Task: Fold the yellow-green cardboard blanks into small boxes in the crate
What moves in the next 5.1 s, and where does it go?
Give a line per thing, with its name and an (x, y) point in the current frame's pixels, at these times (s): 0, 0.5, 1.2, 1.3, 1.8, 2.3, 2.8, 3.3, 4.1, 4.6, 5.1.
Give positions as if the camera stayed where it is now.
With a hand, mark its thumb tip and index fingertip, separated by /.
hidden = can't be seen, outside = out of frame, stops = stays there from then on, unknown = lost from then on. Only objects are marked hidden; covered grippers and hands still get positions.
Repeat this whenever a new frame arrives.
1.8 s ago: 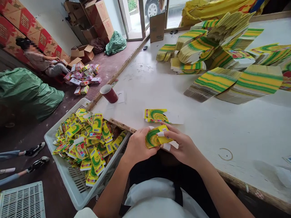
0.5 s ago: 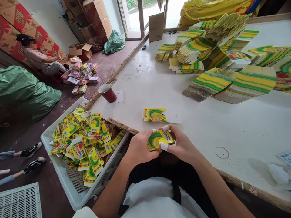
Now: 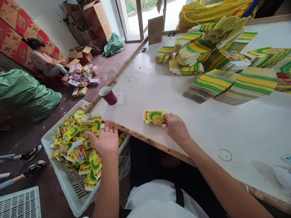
yellow-green cardboard box blank: (156, 117) (149, 126) (147, 138) (147, 136) (156, 133) (160, 139) (171, 148) (169, 143) (164, 140) (162, 136) hidden
left hand: (84, 128)/(102, 121) (138, 125)/(145, 121) (132, 138)/(149, 124) (134, 134)/(153, 123) (150, 133)/(151, 124) (174, 155)/(159, 122) (174, 156)/(172, 134) (170, 155)/(170, 134) (166, 149)/(161, 132) (164, 147)/(160, 128) (102, 123)/(120, 118)
right hand: (166, 123)/(161, 117) (158, 139)/(157, 127) (155, 147)/(160, 139) (156, 151)/(158, 138) (160, 142)/(161, 134) (175, 142)/(164, 146) (172, 138)/(165, 130) (164, 157)/(166, 127) (170, 147)/(165, 143) (162, 142)/(164, 124) (168, 124)/(162, 117)

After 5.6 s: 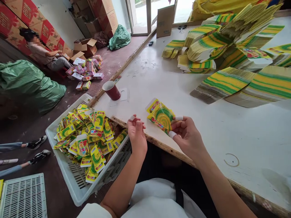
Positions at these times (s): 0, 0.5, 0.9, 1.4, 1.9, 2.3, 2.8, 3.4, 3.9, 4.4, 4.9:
yellow-green cardboard box blank: (161, 116) (153, 131) (165, 129) (170, 139) (167, 142) (166, 139) (165, 138) hidden hidden hidden hidden
yellow-green cardboard box blank: hidden (163, 116) (163, 116) (163, 116) (163, 116) (163, 116) (163, 116) (161, 115) (143, 134) (161, 138) (167, 144)
left hand: (140, 120)/(137, 115) (142, 130)/(157, 123) (145, 127)/(150, 121) (174, 151)/(169, 128) (172, 150)/(168, 129) (165, 148)/(161, 132) (166, 148)/(163, 134) (102, 121)/(116, 117) (132, 124)/(146, 124) (154, 131)/(154, 126) (172, 152)/(164, 132)
right hand: (168, 133)/(172, 122) (157, 147)/(161, 136) (183, 138)/(176, 137) (179, 135)/(181, 118) (170, 146)/(165, 128) (175, 144)/(164, 133) (168, 143)/(165, 129) (171, 125)/(166, 116) (153, 150)/(153, 134) (174, 139)/(172, 138) (178, 143)/(194, 120)

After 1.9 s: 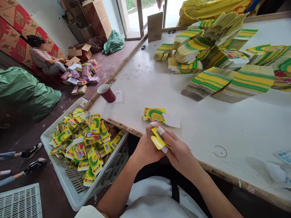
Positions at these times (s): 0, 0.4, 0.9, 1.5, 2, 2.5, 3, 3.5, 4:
yellow-green cardboard box blank: (155, 114) (155, 114) (155, 114) (154, 115) (136, 132) (153, 135) (158, 140) (164, 146) (160, 137)
left hand: (165, 146)/(160, 127) (158, 145)/(154, 130) (159, 145)/(156, 132) (97, 123)/(111, 118) (125, 123)/(139, 123) (146, 129)/(147, 125) (164, 148)/(157, 130) (164, 151)/(165, 137) (157, 147)/(153, 131)
right hand: (162, 142)/(156, 126) (167, 140)/(156, 131) (160, 140)/(157, 127) (164, 123)/(159, 116) (146, 148)/(146, 132) (165, 135)/(163, 135) (168, 138)/(180, 116) (165, 135)/(156, 127) (169, 139)/(158, 129)

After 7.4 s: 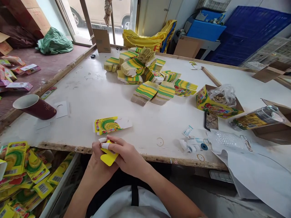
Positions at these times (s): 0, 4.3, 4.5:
yellow-green cardboard box blank: (108, 125) (106, 147) (104, 152)
left hand: (115, 155)/(107, 143) (109, 158)/(107, 142) unknown
right hand: (116, 153)/(101, 145) (115, 149)/(106, 148) (113, 155)/(111, 155)

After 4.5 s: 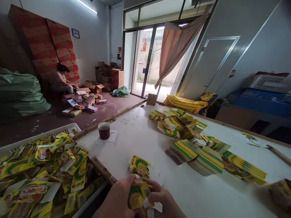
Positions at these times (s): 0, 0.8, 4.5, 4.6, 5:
yellow-green cardboard box blank: (140, 167) (140, 167) (142, 201) (143, 205) (150, 193)
right hand: (143, 207)/(142, 205) (142, 201)/(139, 200) (141, 211)/(134, 211) (145, 214)/outside (148, 202)/(148, 191)

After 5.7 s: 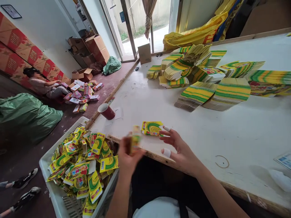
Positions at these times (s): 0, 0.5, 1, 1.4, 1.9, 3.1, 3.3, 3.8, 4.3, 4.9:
yellow-green cardboard box blank: (153, 128) (154, 129) (136, 148) (148, 156) (156, 144) (166, 160) (162, 157) (159, 150) (156, 149) (129, 141)
left hand: (139, 143)/(131, 135) (133, 141)/(134, 139) (124, 142)/(137, 143) (153, 149)/(145, 145) (148, 143)/(154, 139) (171, 167)/(164, 143) (166, 164)/(163, 148) (159, 157)/(153, 144) (158, 155)/(153, 142) (135, 141)/(131, 135)
right hand: (161, 147)/(163, 128) (163, 138)/(158, 130) (142, 164)/(144, 149) (158, 160)/(155, 160) (163, 148)/(162, 149) (162, 147)/(156, 138) (158, 155)/(153, 140) (164, 153)/(158, 140) (163, 152)/(154, 150) (156, 147)/(156, 132)

